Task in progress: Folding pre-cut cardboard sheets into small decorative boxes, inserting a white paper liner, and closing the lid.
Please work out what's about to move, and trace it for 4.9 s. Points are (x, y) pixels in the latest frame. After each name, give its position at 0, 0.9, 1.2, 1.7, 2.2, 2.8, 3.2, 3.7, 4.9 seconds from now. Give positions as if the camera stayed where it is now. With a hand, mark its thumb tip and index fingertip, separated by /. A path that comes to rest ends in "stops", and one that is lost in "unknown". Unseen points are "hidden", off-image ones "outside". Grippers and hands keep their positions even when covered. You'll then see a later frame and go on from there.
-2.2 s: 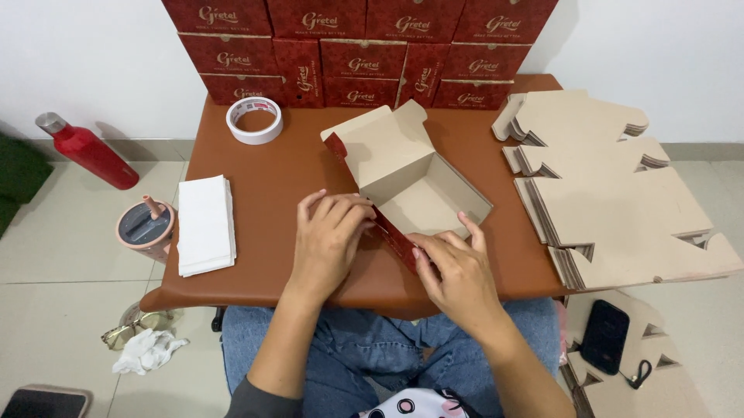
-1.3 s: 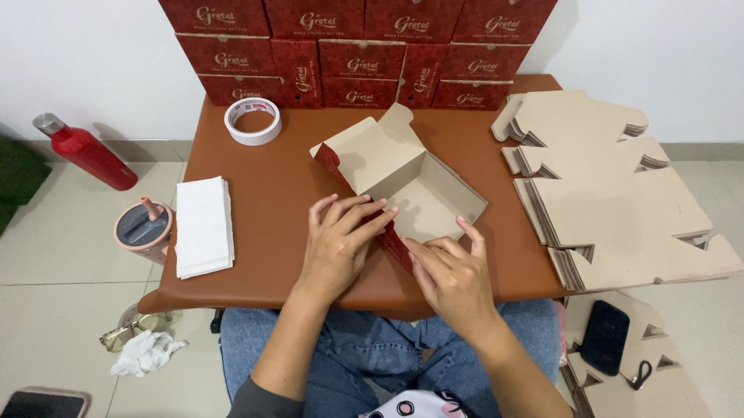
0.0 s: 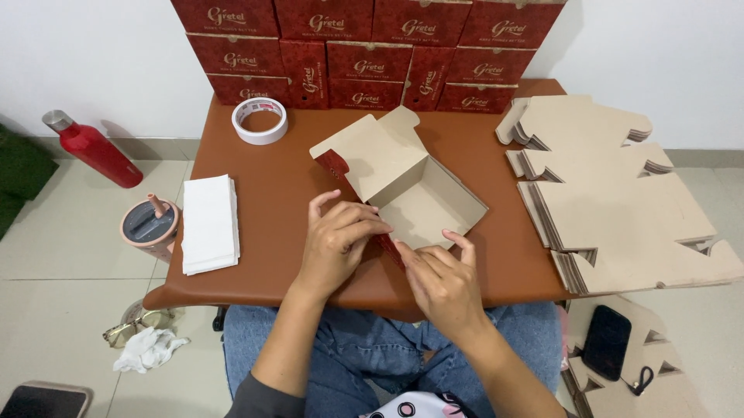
red box with patterned tan lid: (409, 197) (409, 208) (410, 204) (404, 203) (408, 210) (406, 216) (401, 201) (398, 192) (398, 192)
white paper liner: (210, 224) (210, 224) (210, 224) (210, 224) (210, 224) (210, 224) (210, 224) (210, 224) (191, 242)
left hand: (375, 225)/(388, 231) (381, 256)/(378, 229) (353, 199)/(353, 180) (351, 112)/(347, 105) (343, 208)/(340, 181) (351, 225)/(349, 187) (349, 198)/(344, 172) (184, 266)/(177, 254) (201, 281)/(154, 260)
right hand: (410, 257)/(396, 241) (452, 273)/(452, 244) (484, 214)/(477, 192) (449, 113)/(450, 98) (492, 201)/(492, 174) (467, 222)/(481, 182) (476, 196)/(483, 171) (383, 199)/(386, 184) (227, 250)/(212, 248)

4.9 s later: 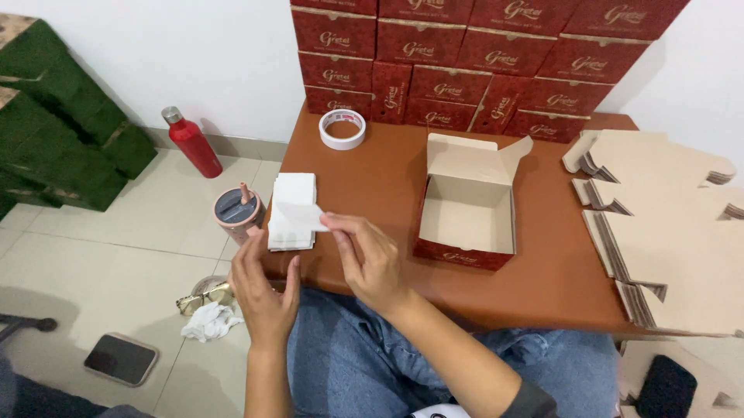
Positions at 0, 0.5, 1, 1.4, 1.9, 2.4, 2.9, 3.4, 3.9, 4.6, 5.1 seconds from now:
red box with patterned tan lid: (468, 211) (468, 211) (468, 211) (468, 211) (465, 211) (471, 209) (475, 224) stops
white paper liner: (298, 218) (457, 226) (489, 215) (514, 228) stops
left hand: (296, 256)/(264, 230) (403, 226)/(399, 219) (433, 199)/(436, 196) (459, 193)/(452, 170) (445, 113)/(442, 112) (434, 152)/(439, 138) (439, 217)/(438, 191) (441, 221)/(441, 192) (443, 223)/(435, 190) (460, 218)/(464, 178) (453, 215)/(459, 185)
right hand: (335, 228)/(324, 224) (509, 245)/(507, 239) (504, 214)/(511, 222) (511, 195)/(514, 206) (551, 135)/(553, 129) (577, 176)/(577, 154) (557, 230)/(582, 203) (550, 233)/(564, 207) (545, 235)/(564, 210) (565, 238)/(565, 209) (550, 234)/(562, 205)

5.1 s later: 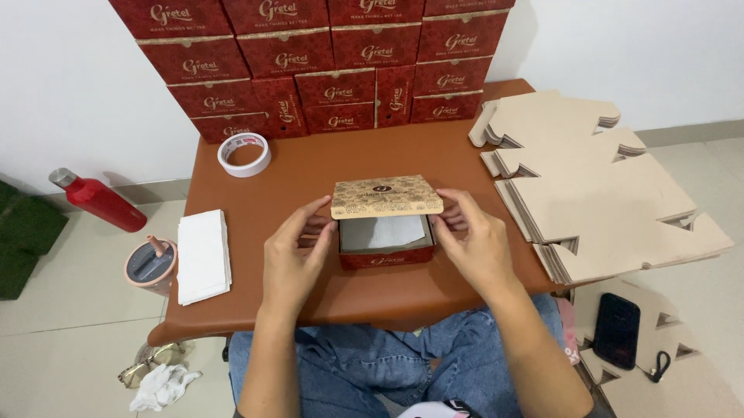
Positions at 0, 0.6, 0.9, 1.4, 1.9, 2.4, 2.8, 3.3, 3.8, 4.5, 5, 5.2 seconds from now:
red box with patterned tan lid: (386, 221) (385, 219) (386, 220) (386, 221) (386, 221) (383, 219) (384, 214) (383, 211) (376, 194) outside outside outside
left hand: (332, 228)/(328, 197) (337, 239)/(342, 198) (346, 243)/(351, 213) (346, 253)/(352, 222) (349, 251)/(359, 233) (344, 255)/(354, 236) (345, 254)/(345, 222) (344, 251)/(328, 210) (337, 237)/(318, 196) outside outside (129, 19)/outside
right hand: (436, 219)/(437, 189) (435, 227)/(428, 193) (433, 237)/(425, 207) (430, 245)/(424, 220) (433, 244)/(415, 226) (431, 246)/(413, 230) (425, 251)/(413, 223) (418, 253)/(417, 217) (414, 237)/(411, 196) outside outside (241, 65)/(229, 7)

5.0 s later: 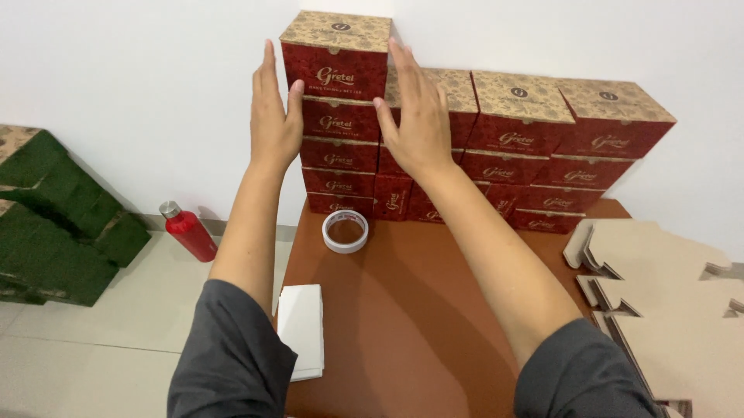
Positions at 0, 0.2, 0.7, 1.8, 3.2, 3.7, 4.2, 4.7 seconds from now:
pre-cut cardboard sheet with red printed side: (677, 308) (677, 308) (677, 308) (686, 340) (618, 352) (467, 333) (472, 334) (469, 325)
left hand: (297, 82)/(267, 42) (348, 157)/(338, 118) (497, 367)/(494, 330) outside/(668, 395) outside/(541, 383) outside outside (464, 412)/(445, 376)
right hand: (381, 98)/(394, 42) (424, 204)/(431, 160) (508, 372)/(500, 338) (685, 406)/(694, 387) outside outside/(486, 397) outside outside/(543, 401)

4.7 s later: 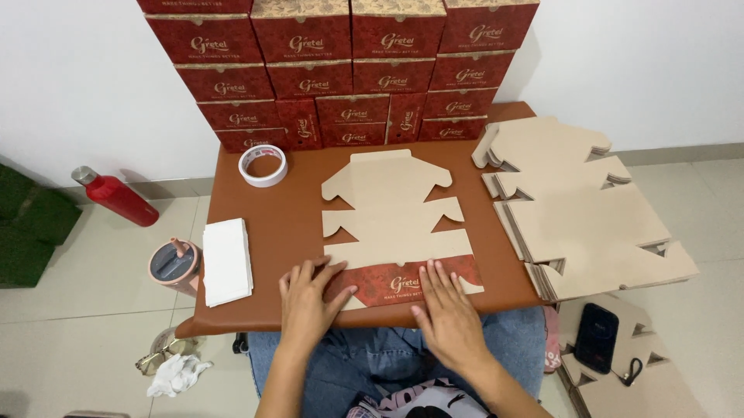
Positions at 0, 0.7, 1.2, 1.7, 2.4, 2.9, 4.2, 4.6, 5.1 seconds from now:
left hand: (356, 288)/(341, 264) (362, 348)/(340, 260) (323, 296)/(337, 281) (329, 245)/(314, 242) (332, 247)/(315, 225) (334, 216)/(333, 196) (336, 234)/(335, 225) (333, 236)/(332, 218) (355, 224)/(369, 202)
right hand: (414, 305)/(424, 267) (415, 310)/(418, 259) (485, 295)/(465, 267) (441, 236)/(458, 200) (388, 249)/(394, 218) (444, 211)/(444, 183) (334, 260)/(351, 222) (409, 243)/(418, 215) (426, 210)/(416, 197)

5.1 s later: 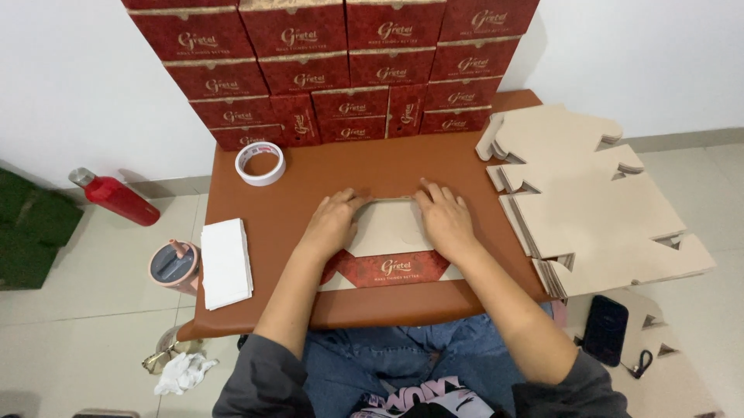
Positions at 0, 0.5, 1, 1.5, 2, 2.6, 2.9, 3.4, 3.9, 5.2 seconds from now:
left hand: (352, 226)/(367, 203) (347, 229)/(348, 198) (351, 232)/(366, 209) (385, 235)/(377, 201) (385, 235)/(376, 199) (360, 240)/(351, 208) (390, 264)/(368, 224) (383, 202)/(361, 174) (382, 263)/(344, 219) (342, 278)/(291, 237)
right hand: (426, 210)/(415, 196) (376, 223)/(358, 205) (461, 224)/(466, 219) (403, 255)/(411, 225) (397, 235)/(409, 204) (399, 273)/(416, 232) (404, 272)/(420, 230) (403, 273)/(418, 231) (406, 290)/(414, 233) (506, 256)/(484, 242)

